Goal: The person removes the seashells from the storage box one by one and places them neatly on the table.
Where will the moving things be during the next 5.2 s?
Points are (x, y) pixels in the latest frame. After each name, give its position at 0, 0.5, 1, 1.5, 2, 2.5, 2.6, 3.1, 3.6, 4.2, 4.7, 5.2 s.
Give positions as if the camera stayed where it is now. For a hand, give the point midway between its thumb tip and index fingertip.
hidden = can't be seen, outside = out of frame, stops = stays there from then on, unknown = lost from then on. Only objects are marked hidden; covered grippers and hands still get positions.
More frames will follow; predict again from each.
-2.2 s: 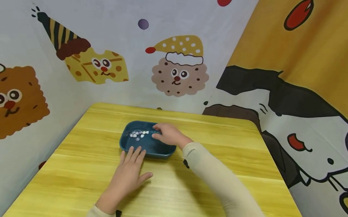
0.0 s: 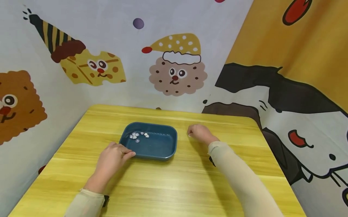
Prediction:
small purplish seashell: hidden hidden hidden hidden hidden hidden hidden hidden hidden (180, 114) (198, 125) (194, 133)
left hand: (133, 154) (129, 146) stops
right hand: (189, 134) (189, 135) (189, 124) (140, 132) (139, 136) (143, 139) (143, 139) (144, 140) (145, 141) (179, 114) (199, 126) (195, 133)

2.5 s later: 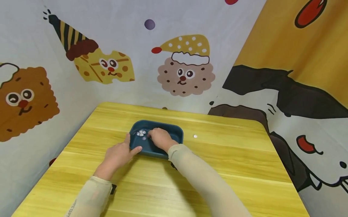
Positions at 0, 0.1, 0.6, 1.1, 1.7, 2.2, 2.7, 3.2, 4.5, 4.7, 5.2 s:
small purplish seashell: hidden hidden hidden hidden (186, 114) (204, 126) (200, 134) (200, 136) stops
right hand: (149, 137) (149, 137) (150, 138) (151, 139) (186, 114) (205, 127) (201, 134) (200, 137) (161, 134) (161, 132) (160, 137)

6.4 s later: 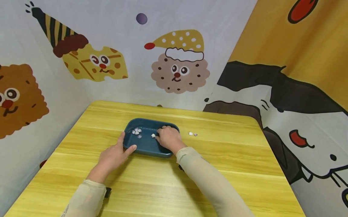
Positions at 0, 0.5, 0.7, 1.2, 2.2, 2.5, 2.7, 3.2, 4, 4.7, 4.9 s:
small pale seashell: hidden hidden hidden hidden hidden hidden hidden (160, 130) (210, 137) (202, 134) (202, 134)
right hand: (157, 135) (154, 127) (158, 123) (159, 124) (151, 138) (153, 137) (154, 137) (161, 131) (210, 137) (204, 134) (197, 129)

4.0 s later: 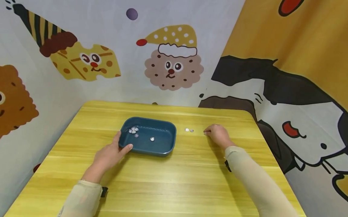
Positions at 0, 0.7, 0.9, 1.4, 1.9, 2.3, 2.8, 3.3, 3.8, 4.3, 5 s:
small pale seashell: (206, 133) (198, 131) stops
right hand: (206, 133) (200, 130) (193, 126) (170, 126) (159, 133) (160, 137) (162, 138) (161, 136) (157, 139) (156, 140) (147, 142)

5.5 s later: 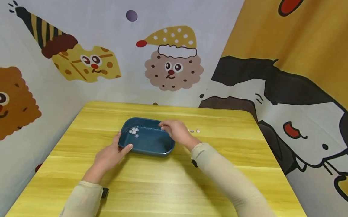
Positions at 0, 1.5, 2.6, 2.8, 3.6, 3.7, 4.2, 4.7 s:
small white seashell: (161, 127) hidden (202, 131) stops
small pinkish seashell: hidden hidden hidden (128, 135) (190, 117) (205, 119) (217, 130) (213, 127)
right hand: (161, 127) (159, 118) (127, 138) (127, 140) (189, 119) (203, 120) (218, 131) (214, 128)

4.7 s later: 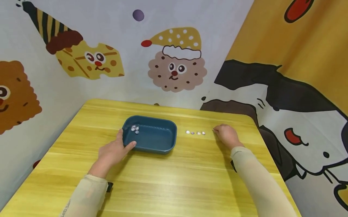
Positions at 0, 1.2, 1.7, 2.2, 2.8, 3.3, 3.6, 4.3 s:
right hand: (215, 131) (180, 123) (159, 127) (151, 130) (146, 137) (144, 142) (135, 141) (139, 139)

